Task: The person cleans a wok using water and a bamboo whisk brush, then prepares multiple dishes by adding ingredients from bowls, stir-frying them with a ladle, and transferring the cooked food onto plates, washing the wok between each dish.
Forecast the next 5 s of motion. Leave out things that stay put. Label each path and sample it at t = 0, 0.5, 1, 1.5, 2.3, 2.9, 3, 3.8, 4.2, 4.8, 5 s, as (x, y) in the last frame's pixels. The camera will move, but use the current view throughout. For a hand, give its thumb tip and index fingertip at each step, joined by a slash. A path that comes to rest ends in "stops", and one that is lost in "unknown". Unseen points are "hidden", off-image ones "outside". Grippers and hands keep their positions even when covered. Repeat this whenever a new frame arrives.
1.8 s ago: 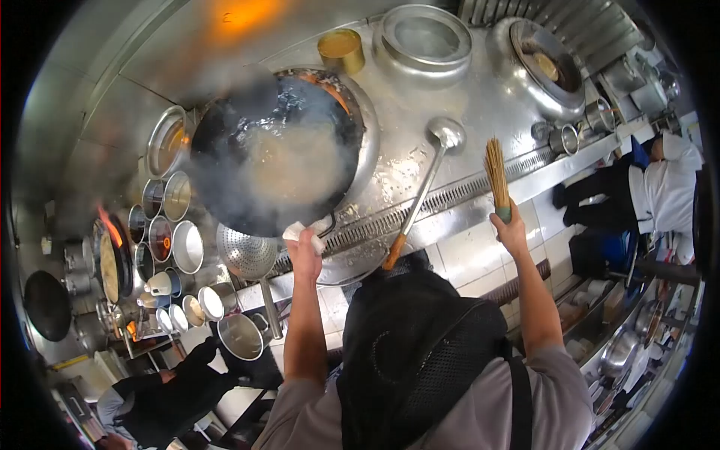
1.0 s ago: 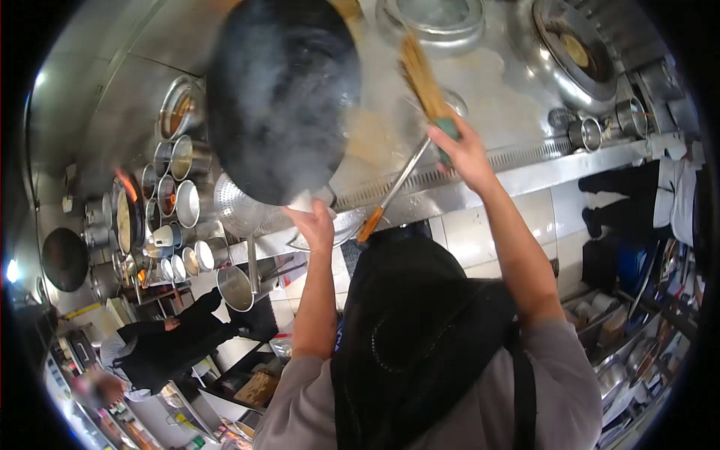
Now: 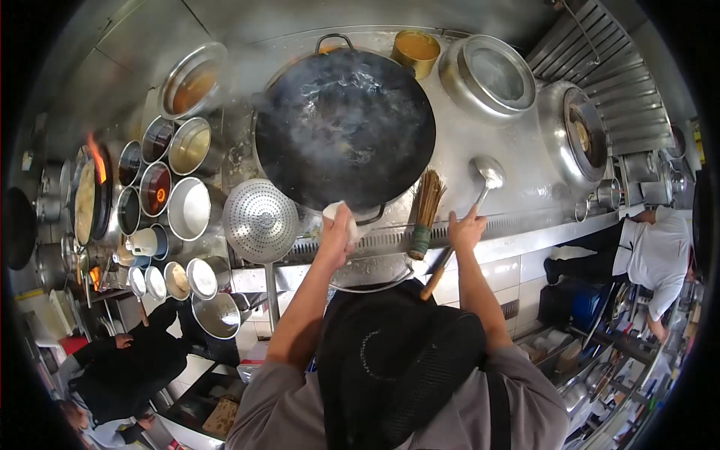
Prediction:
long steel ladle with wooden handle: (467, 223) (511, 200) (511, 120) (515, 126) (541, 65) (604, 140) (615, 134) (577, 133) (515, 119) (527, 131) (502, 126)
white cloth: (341, 222) (297, 271) hidden hidden (305, 273) stops
left hand: (343, 208)/(346, 209) (309, 277)/(282, 263) (508, 142)/(502, 118) (525, 112)/(516, 101) (472, 215)/(466, 208) (472, 215)/(467, 207) (473, 216)/(467, 208) (471, 218)/(465, 210) (494, 175)/(486, 167) (417, 93)/(407, 91) (408, 94)/(401, 91)
right hand: (454, 211)/(475, 201) (514, 178)/(521, 171) (509, 93)/(504, 103) (510, 155)/(509, 151) (543, 76)/(544, 60) (604, 133)/(609, 131) (613, 130)/(618, 126) (573, 130)/(580, 124) (515, 109)/(511, 115) (532, 136)/(519, 138) (507, 136)/(499, 133)

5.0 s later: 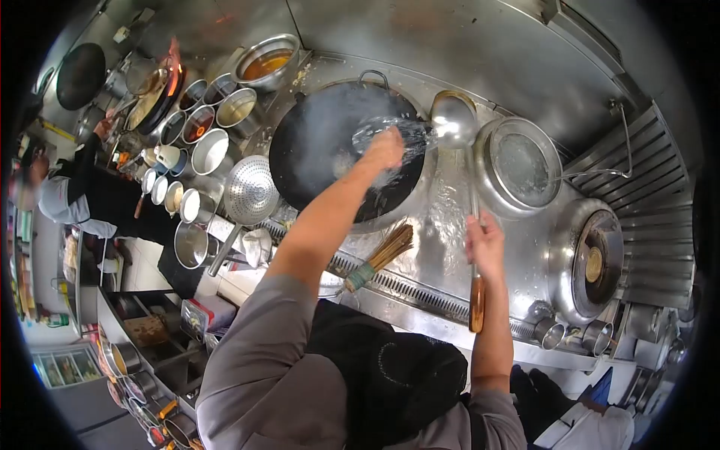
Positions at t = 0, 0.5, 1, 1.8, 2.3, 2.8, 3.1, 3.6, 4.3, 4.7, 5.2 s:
bamboo whisk brush: (380, 258) (380, 258) (380, 258) (380, 258) (380, 258) (380, 258) (393, 258) (436, 277) (323, 151) (326, 147) (322, 166)
long steel ladle with wooden handle: (472, 202) (535, 208) (507, 125) (522, 234) (465, 234) (448, 268) stops
white cloth: (257, 246) (257, 246) (257, 246) (257, 246) (257, 246) (260, 244) (259, 236) (261, 218) (316, 224) (311, 224) (306, 223)
left hand: (402, 142)/(400, 139) (242, 206)/(240, 198) (251, 221)/(249, 210) (382, 158)/(385, 151) (374, 156)/(379, 145) (260, 253)/(250, 239) (259, 240)/(257, 221) (255, 202)/(272, 204) (321, 223)/(322, 214) (313, 219)/(315, 212) (310, 219)/(311, 215)
right hand: (473, 215)/(471, 210) (534, 193)/(534, 200) (500, 122)/(500, 129) (526, 233)/(523, 233) (453, 270)/(468, 251) (390, 274)/(420, 262) (377, 262)/(412, 249) (402, 303)/(438, 294) (331, 176)/(346, 158) (330, 168)/(343, 151) (330, 190)/(341, 165)

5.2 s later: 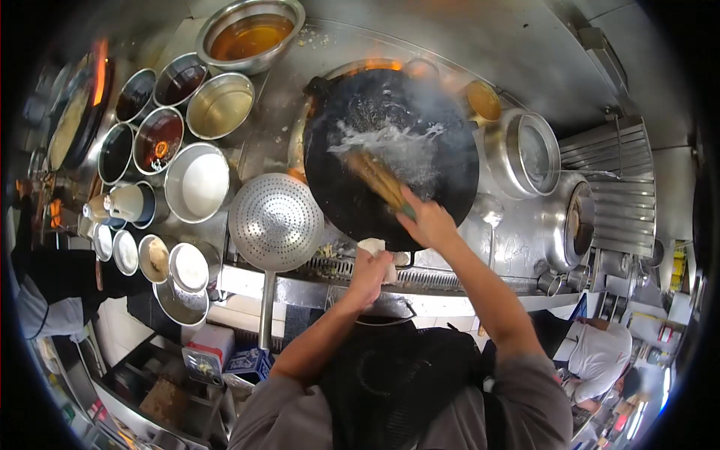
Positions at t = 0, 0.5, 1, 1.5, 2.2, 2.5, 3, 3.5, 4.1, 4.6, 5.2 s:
black wok: (391, 160) (391, 158) (386, 158) (387, 154) (386, 155) (385, 150) (390, 154) (408, 152) (428, 148) (388, 155) (471, 202)
bamboo whisk brush: (381, 182) (351, 144) (376, 136) (377, 210) (449, 188) (355, 138) (498, 231) (501, 257) (432, 246) (484, 300) (431, 277)
white cloth: (376, 254) (371, 249) (374, 255) (363, 240) (361, 247) (363, 247) (360, 246) (379, 266) (370, 259) (355, 240) (384, 267)
left hand: (389, 252)/(386, 246) (384, 251)/(380, 241) (377, 247)/(377, 238) (367, 239)/(362, 233) (368, 242)/(362, 234) (371, 242)/(370, 233) (377, 245)/(376, 234) (399, 271)/(390, 258) (396, 269)/(387, 249) (375, 239)/(373, 231) (399, 294)/(382, 270)
right hand: (408, 215)/(412, 183) (365, 186)/(376, 162) (393, 173)/(400, 145) (421, 226)/(404, 194) (463, 199)/(459, 172) (368, 179)/(376, 158) (490, 265)/(509, 247) (502, 294)/(502, 268) (447, 271)/(455, 246) (489, 314)/(510, 299) (450, 274)/(465, 249)

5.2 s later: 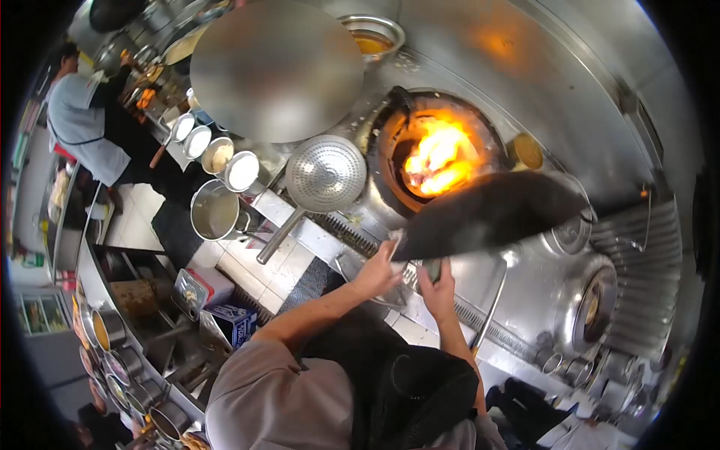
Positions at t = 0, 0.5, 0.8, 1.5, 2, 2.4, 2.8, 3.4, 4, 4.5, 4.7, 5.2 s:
black wok: (489, 216) (435, 159) stops
bamboo whisk brush: (433, 269) (557, 120) (452, 157) (488, 196) (490, 191) (443, 278) (443, 285) stops
long steel ladle with wooden handle: (494, 304) (494, 304) (494, 304) (494, 304) (494, 304) (494, 304) (505, 297) (518, 123) (361, 48) (470, 185) (467, 246) (428, 221)
white cloth: (396, 247) (391, 213) (387, 202) (380, 212) (381, 213) (317, 241) stops
left hand: (399, 266)/(393, 236) (393, 206)/(390, 199) (389, 198)/(386, 193) (389, 204)/(384, 200) (386, 200)/(387, 201) (321, 240)/(316, 227) (314, 250)/(289, 229) (280, 287)/(276, 286) (236, 271)/(237, 273) (257, 288)/(252, 286) (243, 325)/(239, 323) outside
right hand: (451, 272)/(472, 251) (507, 131)/(538, 127) (441, 183)/(453, 168) (490, 201)/(494, 185) (483, 197)/(492, 181) (437, 298)/(452, 296) (497, 307)/(507, 302) (484, 187)/(510, 168) (362, 52)/(362, 55) (461, 233)/(474, 213) (451, 258)/(458, 240) (384, 254)/(387, 242)

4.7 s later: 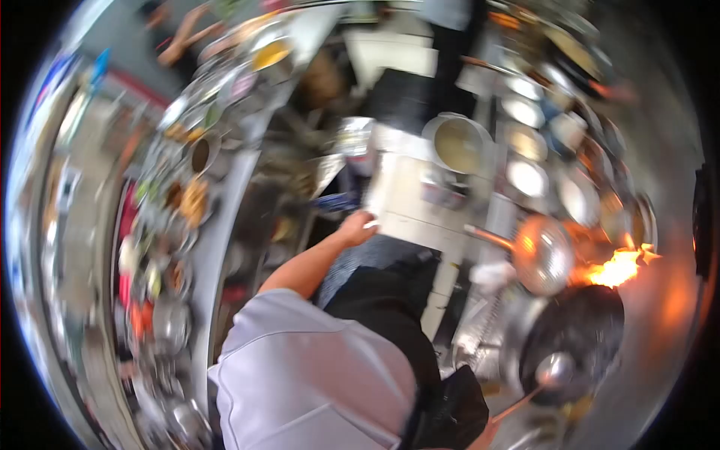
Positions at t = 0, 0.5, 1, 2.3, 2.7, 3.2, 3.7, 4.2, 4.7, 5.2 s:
long steel ladle with wooden handle: (520, 403) (542, 369) (544, 359) (517, 445) (552, 419) (545, 417) (536, 414) (528, 412) (522, 444) (559, 376)
white cloth: (492, 274) (492, 274) (492, 274) (492, 274) (492, 274) (492, 274) (492, 274) (492, 274) (498, 286) (542, 321)
small steel bowl: (178, 277) (178, 277) (177, 276) (617, 348) (594, 326) (184, 246) (130, 298) hidden hidden hidden
left hand: (376, 224)/(372, 216) (208, 243)/(210, 244) (179, 283)/(181, 285) (604, 335)/(610, 334) (575, 314)/(578, 308) (192, 259)/(191, 255) (132, 301)/(131, 299) (363, 294)/(368, 288) (501, 287)/(508, 267) (555, 322)/(548, 321)
right hand: (508, 395)/(521, 392) (501, 340)/(508, 338) (507, 343)/(509, 345) outside outside/(530, 445) (511, 333)/(525, 323) (483, 302)/(496, 286) (505, 438)/(525, 425) outside (526, 400)/(540, 397)

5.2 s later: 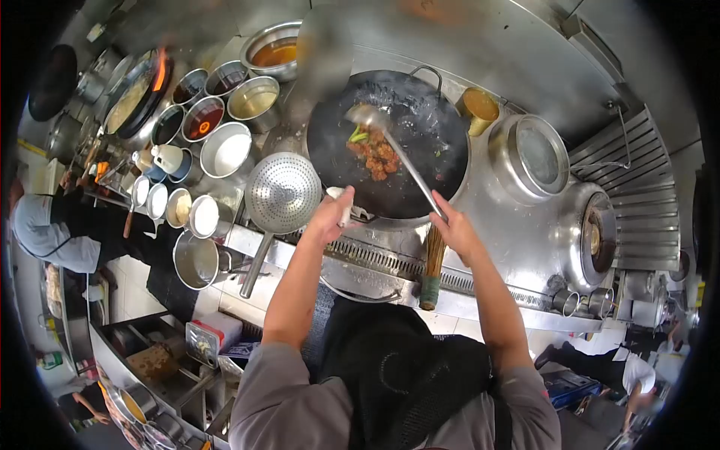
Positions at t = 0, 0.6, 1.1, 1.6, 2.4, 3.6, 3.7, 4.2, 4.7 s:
black wok: (388, 144) (382, 185) (388, 190) (392, 178) (391, 130) (378, 164) (379, 172) (385, 201) (386, 166)
long steel ladle with wooden handle: (413, 171) (446, 277) (445, 252) (446, 233) (452, 202) (426, 284) (420, 285) (428, 286) (423, 302)
white cloth: (341, 205) (381, 273) (375, 265) (374, 282) (360, 263) (318, 260) (329, 262) (345, 274) (329, 268)
left hand: (342, 189)/(347, 190) (386, 257)/(385, 256) (379, 261)/(379, 260) (381, 276)/(381, 266) (371, 255)/(357, 233) (330, 257)/(319, 231) (337, 261)/(331, 238) (356, 257)/(357, 255) (338, 262)/(326, 239)
right hand: (438, 215)/(439, 193) (490, 318)/(486, 288) (480, 306)/(479, 280) (476, 287)/(478, 261) (438, 274)/(461, 245) (445, 311)/(439, 307) (436, 310)/(427, 297) (448, 326)/(439, 300) (447, 333)/(437, 323)

